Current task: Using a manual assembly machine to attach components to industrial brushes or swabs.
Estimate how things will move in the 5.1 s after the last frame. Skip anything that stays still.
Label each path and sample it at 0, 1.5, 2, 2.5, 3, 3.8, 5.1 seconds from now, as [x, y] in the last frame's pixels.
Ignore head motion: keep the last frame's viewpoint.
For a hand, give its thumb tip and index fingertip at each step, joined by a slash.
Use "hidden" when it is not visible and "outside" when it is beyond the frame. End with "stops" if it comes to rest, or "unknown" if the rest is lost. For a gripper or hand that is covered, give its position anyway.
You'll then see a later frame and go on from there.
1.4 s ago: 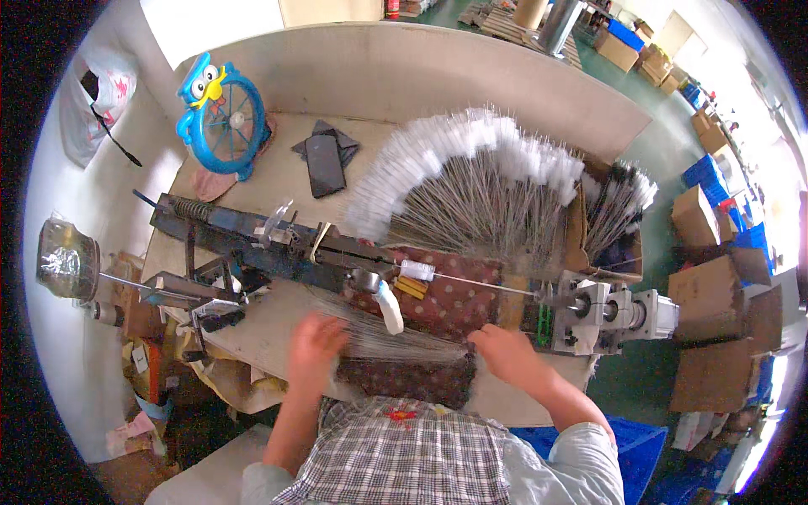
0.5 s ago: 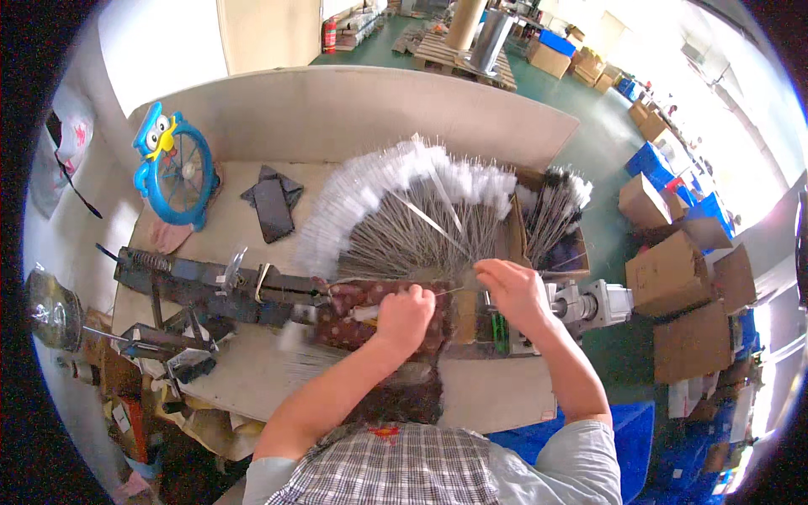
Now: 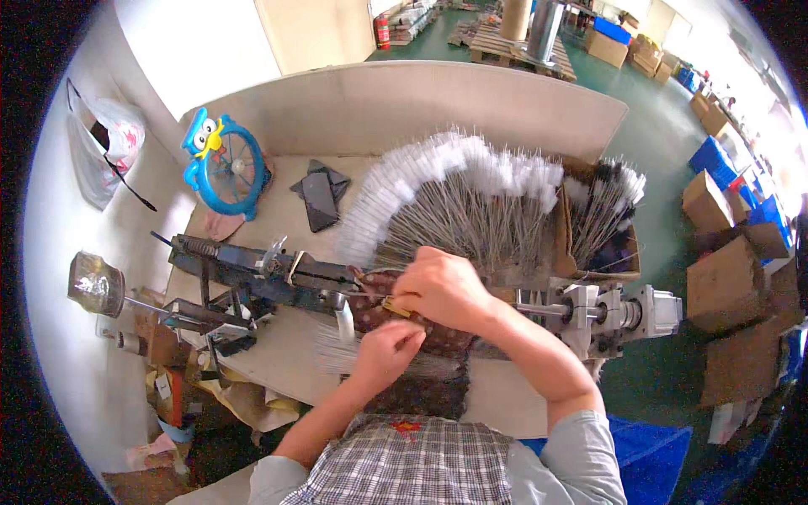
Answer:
small yellow bristle clip: [395, 307] [395, 319] [394, 323] [430, 296] [384, 274] [392, 295] hidden
tuft of white bristles: hidden hidden [258, 326] [412, 296] [374, 285] [368, 288] [369, 291]
left hand: [425, 337]/[418, 331] [265, 325]/[275, 330] [260, 328]/[266, 331] [415, 302]/[422, 301] [378, 293]/[384, 297] stops
right hand: [402, 301]/[406, 296] [404, 327]/[402, 317] [417, 322]/[405, 309] [447, 300]/[446, 289] [399, 279]/[403, 271] [389, 300]/[389, 279] [390, 303]/[386, 283]

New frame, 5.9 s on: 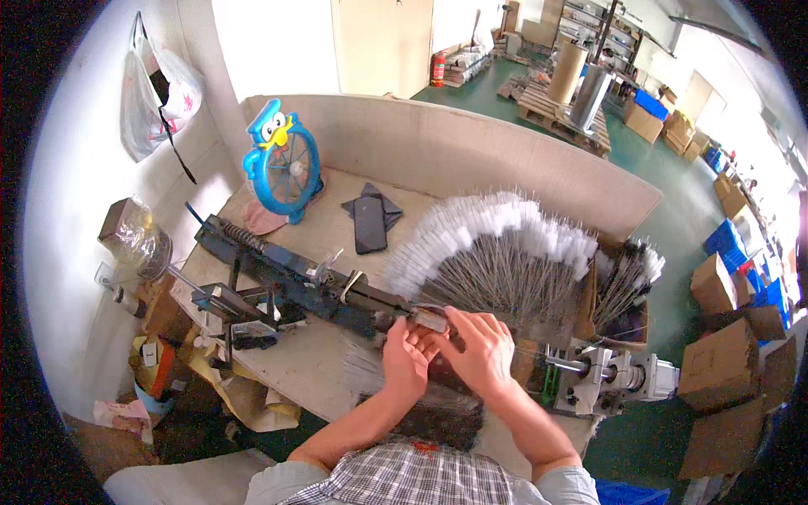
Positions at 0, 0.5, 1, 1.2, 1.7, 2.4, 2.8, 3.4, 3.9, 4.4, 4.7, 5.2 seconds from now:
wire brush stem: [480, 336] [480, 336] [480, 336] [480, 336] [480, 336] [553, 273] hidden hidden hidden hidden hidden hidden
wire brush stem: hidden hidden hidden hidden hidden [488, 370] [496, 330] [472, 338] stops
small yellow bristle clip: hidden [431, 335] [431, 335] [431, 335] [431, 335] [431, 335] [431, 335] [431, 335] [431, 335] [430, 347] [429, 354] [459, 345]
tuft of white bristles: [429, 319] [445, 325] [445, 325] [445, 325] [445, 325] [535, 243] hidden hidden hidden hidden hidden hidden
left hand: [409, 321]/[426, 321] [390, 322]/[422, 323] [215, 343]/[227, 342] [196, 339]/[204, 340] [402, 353]/[408, 351] [474, 390]/[474, 397] [485, 323]/[484, 317] [360, 343]/[373, 347] [412, 349]/[403, 356] [410, 361]/[401, 350] [287, 329]/[296, 336] [308, 337]/[311, 337]
right hand: [447, 336]/[452, 315] [462, 347]/[463, 338] [472, 394]/[474, 392] [484, 394]/[485, 391] [487, 402]/[480, 391] [590, 344]/[586, 330] [534, 346]/[535, 343] [410, 321]/[416, 318] [429, 327]/[430, 319] [424, 353]/[425, 345] [440, 360]/[436, 348] [472, 350]/[463, 337]

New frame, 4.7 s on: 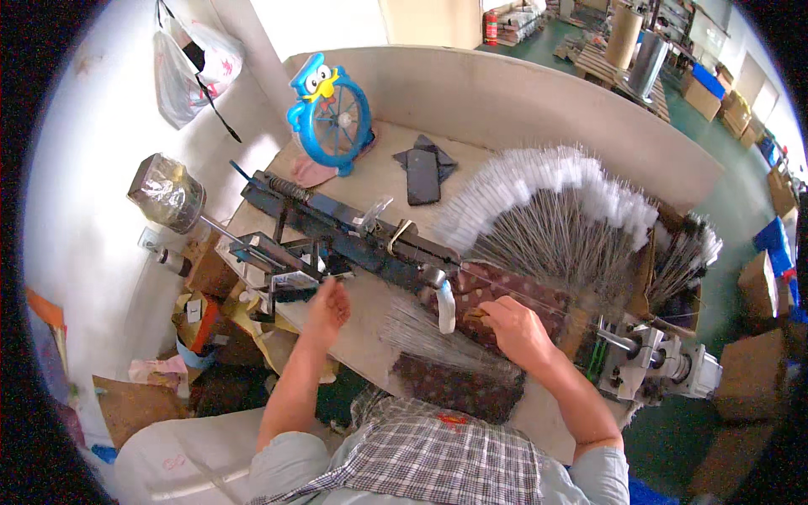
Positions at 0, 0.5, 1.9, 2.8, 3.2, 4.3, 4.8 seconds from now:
small yellow bristle clip: [477, 313] [510, 306] [488, 283] hidden hidden hidden hidden
tuft of white bristles: hidden [350, 275] [477, 270] stops
left hand: [333, 280]/[342, 288] [353, 289]/[357, 290] [460, 270]/[482, 283] [473, 282]/[470, 284] [470, 282]/[477, 279] [479, 286]/[480, 280] [476, 284]/[481, 277]
right hand: [488, 321]/[485, 308] [522, 312]/[514, 298] [491, 280]/[493, 275] [489, 296]/[486, 274] [492, 295]/[496, 272] [495, 295]/[494, 278] [503, 296]/[508, 278]

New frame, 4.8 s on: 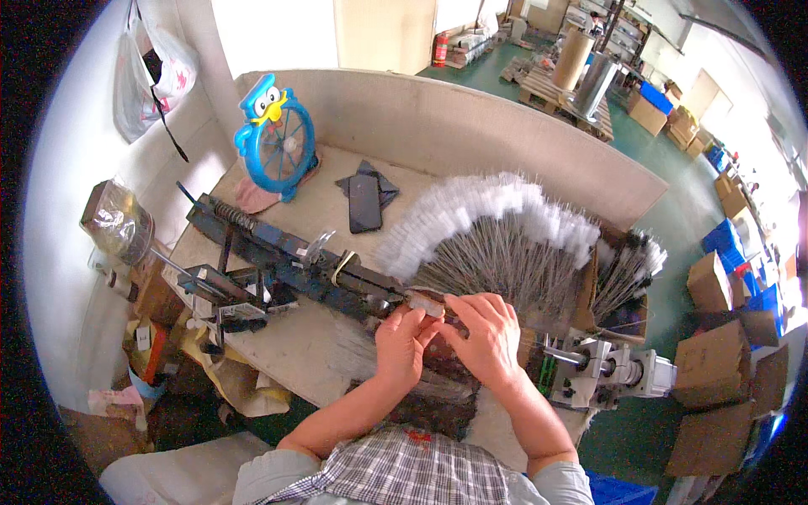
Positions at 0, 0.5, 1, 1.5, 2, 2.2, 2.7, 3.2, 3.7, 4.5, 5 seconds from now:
wire brush stem: [479, 324] [479, 324] [479, 324] [479, 324] [479, 324] [479, 324] [524, 249] hidden hidden hidden hidden
wire brush stem: hidden hidden hidden hidden hidden hidden [491, 331] [464, 328] [470, 322] stops
white clamp lever handle: hidden hidden [407, 340] [407, 340] [423, 341] [357, 316] [357, 316] [357, 316] [413, 340] [396, 335] [391, 330]
small yellow bristle clip: hidden [424, 320] [424, 320] [424, 320] [424, 320] [424, 320] [424, 320] [424, 320] hidden hidden [422, 347]
tuft of white bristles: [425, 304] [447, 309] [447, 309] [447, 309] [447, 309] [447, 309] [514, 225] hidden hidden hidden hidden
left hand: [420, 312]/[424, 305] [378, 303]/[416, 303] [260, 330]/[269, 329] [222, 336]/[235, 335] [431, 325]/[439, 336] [334, 319]/[371, 338] [476, 329]/[477, 327] [446, 354]/[445, 341] [410, 326]/[408, 342] [393, 340]/[383, 337] [270, 311]/[278, 316]
right hand: [447, 323]/[451, 305] [465, 334]/[463, 327] [466, 380]/[467, 377] [488, 392]/[481, 382] [490, 387]/[487, 371] [523, 390]/[518, 381] [552, 326]/[549, 310] [447, 323]/[448, 321] [412, 303]/[416, 301] [423, 340]/[422, 326] [433, 353]/[431, 339]

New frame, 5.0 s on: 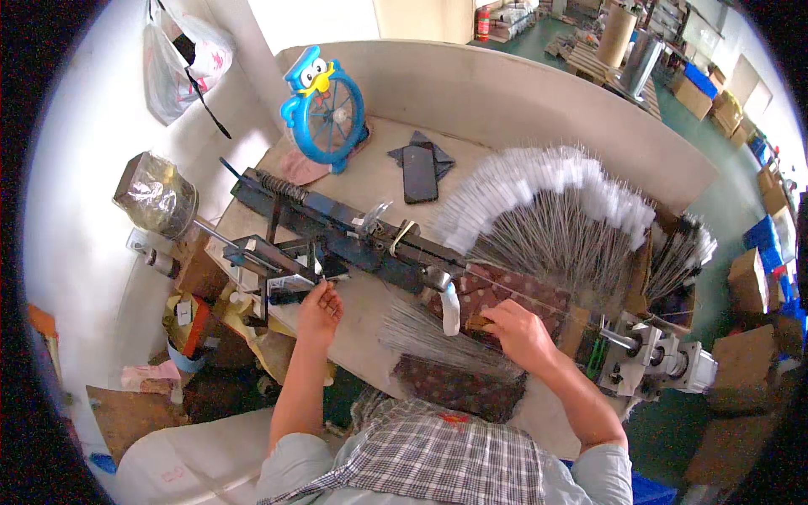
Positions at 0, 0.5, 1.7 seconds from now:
small yellow bristle clip: [477, 322] [517, 291] [496, 285]
tuft of white bristles: [323, 282] [485, 300] [480, 276]
left hand: [320, 283]/[327, 287] [479, 308]/[484, 312] [451, 273]/[479, 278]
right hand: [488, 329]/[487, 314] [530, 300]/[532, 287] [488, 290]/[496, 273]

